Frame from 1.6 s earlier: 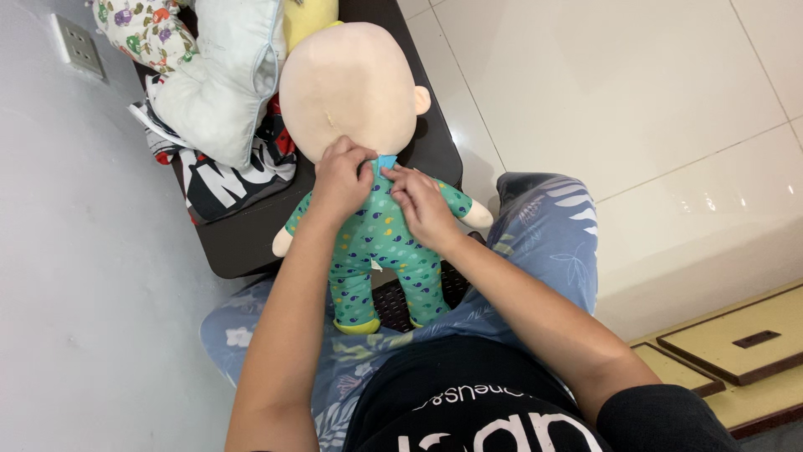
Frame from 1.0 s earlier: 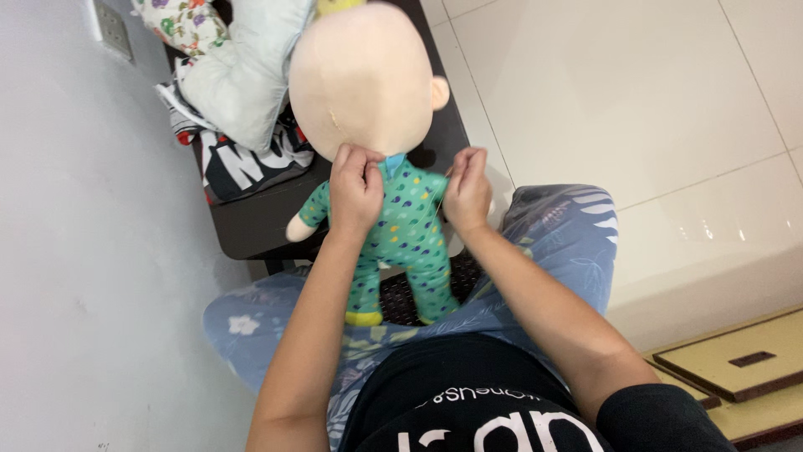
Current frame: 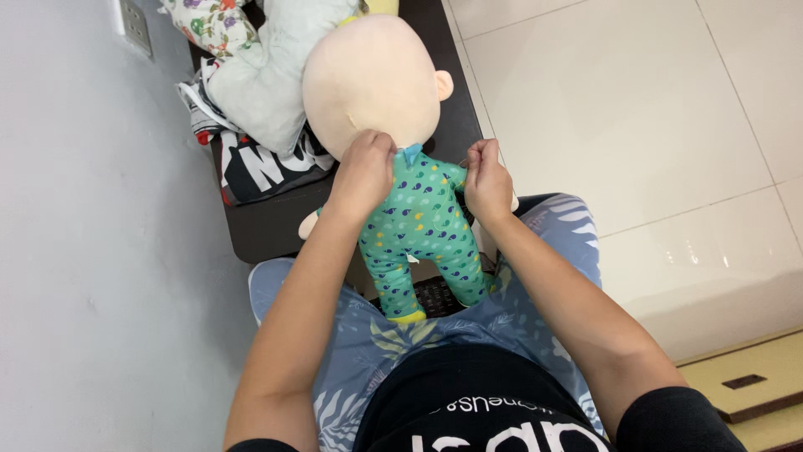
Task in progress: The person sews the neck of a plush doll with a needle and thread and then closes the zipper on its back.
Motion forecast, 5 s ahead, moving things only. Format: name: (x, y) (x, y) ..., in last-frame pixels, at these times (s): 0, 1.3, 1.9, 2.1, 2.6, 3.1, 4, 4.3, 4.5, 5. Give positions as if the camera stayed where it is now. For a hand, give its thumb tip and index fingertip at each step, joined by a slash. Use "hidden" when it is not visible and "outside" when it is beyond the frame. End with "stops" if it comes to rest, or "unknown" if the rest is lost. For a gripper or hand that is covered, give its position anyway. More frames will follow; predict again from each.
plush baby doll in green pajamas: (405, 186) (399, 183) (398, 180) (390, 180) (387, 179) stops
sewing needle with thread: (462, 161) (415, 153) (412, 147) (403, 152) (404, 158) (400, 160) (396, 155) (397, 154) (402, 162) (433, 162)
left hand: (387, 154)/(389, 151) (388, 152)/(388, 144) (399, 134)/(392, 134) (389, 135)/(382, 134) (385, 140)/(381, 139) (386, 135)/(383, 133) (373, 133)/(375, 131) (333, 145)/(329, 138) (345, 153)/(331, 153) (368, 159)/(344, 151)
right hand: (473, 150)/(477, 149) (424, 152)/(426, 156) (420, 150)/(422, 153) (410, 157)/(414, 160) (408, 162)/(408, 158) (403, 163)/(405, 163) (400, 163)/(403, 164) (402, 163)/(406, 163) (404, 164)/(408, 164) (435, 165)/(437, 166)

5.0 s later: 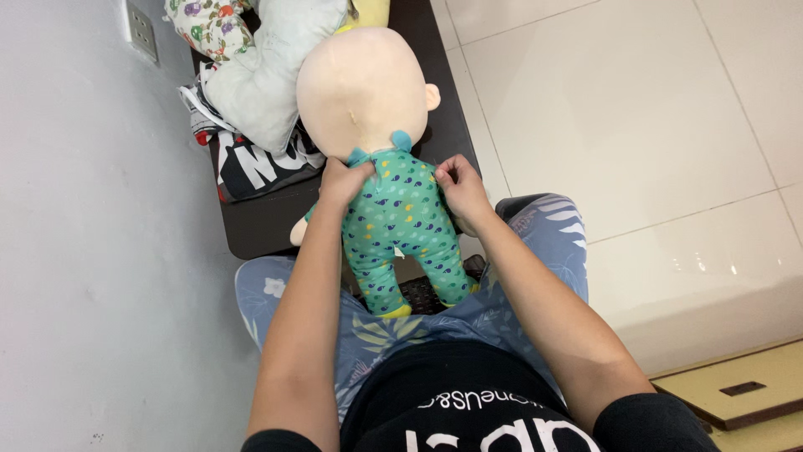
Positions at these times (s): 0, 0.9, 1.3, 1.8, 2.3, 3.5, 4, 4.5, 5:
plush baby doll in green pajamas: (389, 183) (345, 112) (373, 141) (375, 152) (373, 148) (380, 147) stops
sewing needle with thread: (435, 169) hidden hidden (477, 120) hidden (408, 197) stops
left hand: (374, 167)/(351, 160) (389, 148)/(405, 152) (342, 145)/(352, 116) (391, 195)/(387, 189) (391, 197)/(391, 187) (395, 188)/(392, 186) (400, 196)/(395, 189) (400, 194)/(396, 190) (401, 202)/(396, 192)
right hand: (437, 172)/(439, 173) (401, 225)/(404, 226) (426, 164)/(428, 166) (488, 128)/(494, 131) (472, 147)/(470, 149) (415, 193)/(420, 193) (415, 198)/(421, 197) stops

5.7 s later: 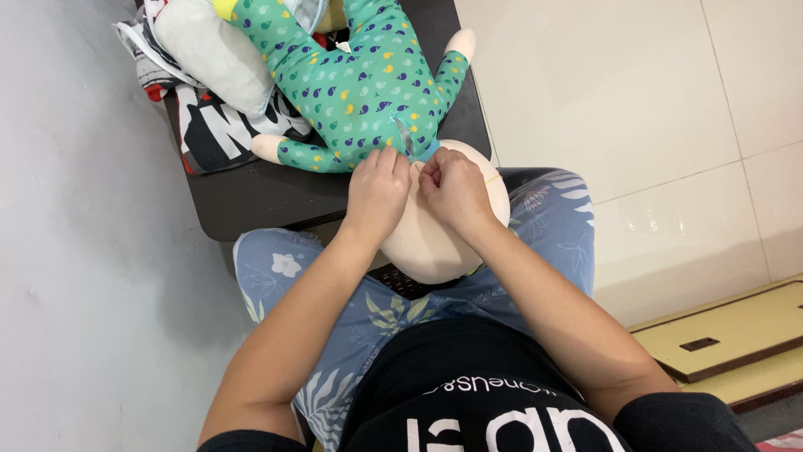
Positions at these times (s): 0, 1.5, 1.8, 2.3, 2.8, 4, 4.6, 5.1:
sewing needle with thread: (420, 173) (418, 175) (419, 175) (421, 174) (420, 174) (427, 153) (421, 161) (423, 164)
right hand: (424, 178)/(432, 177) (422, 180)/(431, 177) (423, 181)/(433, 179) (427, 181)/(435, 179) (425, 180)/(434, 178) (442, 156)/(442, 152) (433, 163)/(429, 158) (435, 165)/(434, 163)

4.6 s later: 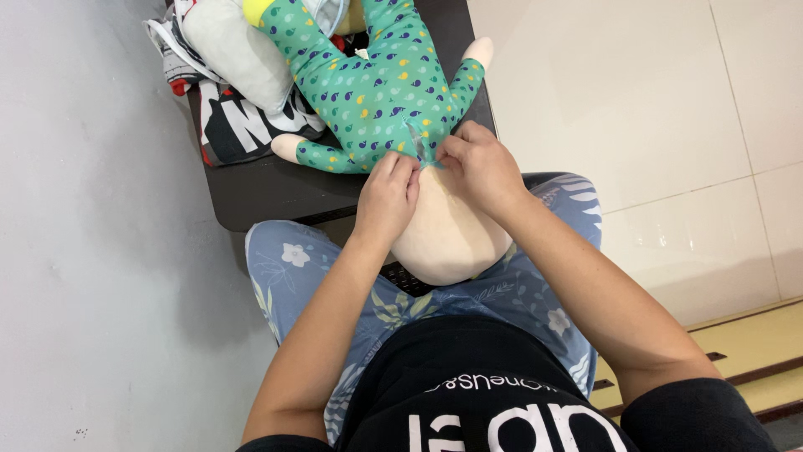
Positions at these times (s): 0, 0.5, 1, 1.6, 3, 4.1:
sewing needle with thread: (435, 161) (437, 163) (434, 170) (433, 171) (435, 173) (427, 146)
left hand: (418, 175)/(414, 169) (421, 171)/(415, 165) (421, 171)/(416, 162) (420, 175)/(414, 167) (417, 180)/(413, 173) (414, 158)/(418, 146)
right hand: (447, 162)/(443, 158) (448, 165)/(447, 163) (441, 175)/(444, 172) (439, 176)/(444, 174) (447, 174)/(445, 171) (438, 146)/(436, 141)

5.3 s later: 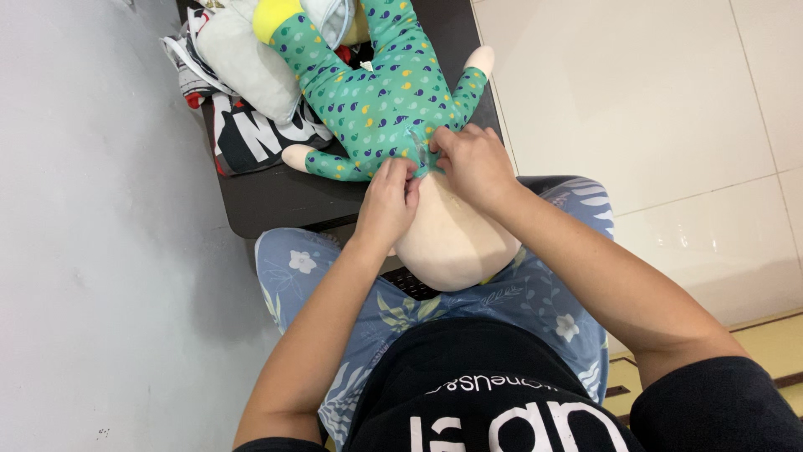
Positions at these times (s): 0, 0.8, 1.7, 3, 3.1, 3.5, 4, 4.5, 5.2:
plush baby doll in green pajamas: (401, 123) (400, 129) (398, 187) (397, 134) (398, 136) (393, 139) (389, 136) (387, 134) (385, 131)
sewing needle with thread: (427, 167) (424, 179) (326, 139) hidden hidden (419, 165) (415, 171) (421, 177) (420, 175)
left hand: (418, 183)/(411, 171) (419, 184)/(409, 187) (316, 149)/(301, 153) (411, 198)/(408, 188) (413, 198)/(411, 187) (421, 194)/(416, 191) stops
right hand: (443, 161)/(439, 153) (453, 175)/(447, 138) (349, 152)/(333, 113) unknown

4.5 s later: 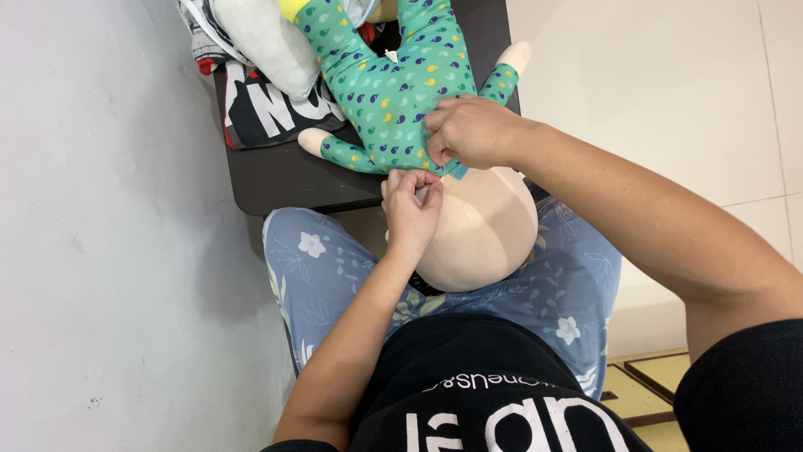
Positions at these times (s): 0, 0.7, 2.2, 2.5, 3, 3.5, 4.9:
sewing needle with thread: (443, 171) (443, 169) (465, 187) (463, 190) (452, 189) stops
right hand: (449, 158)/(447, 164) (447, 160)/(445, 165) (471, 190)/(476, 189) (469, 194)/(471, 191) (461, 196)/(462, 190) (460, 197)/(462, 191) (456, 189)/(462, 188)

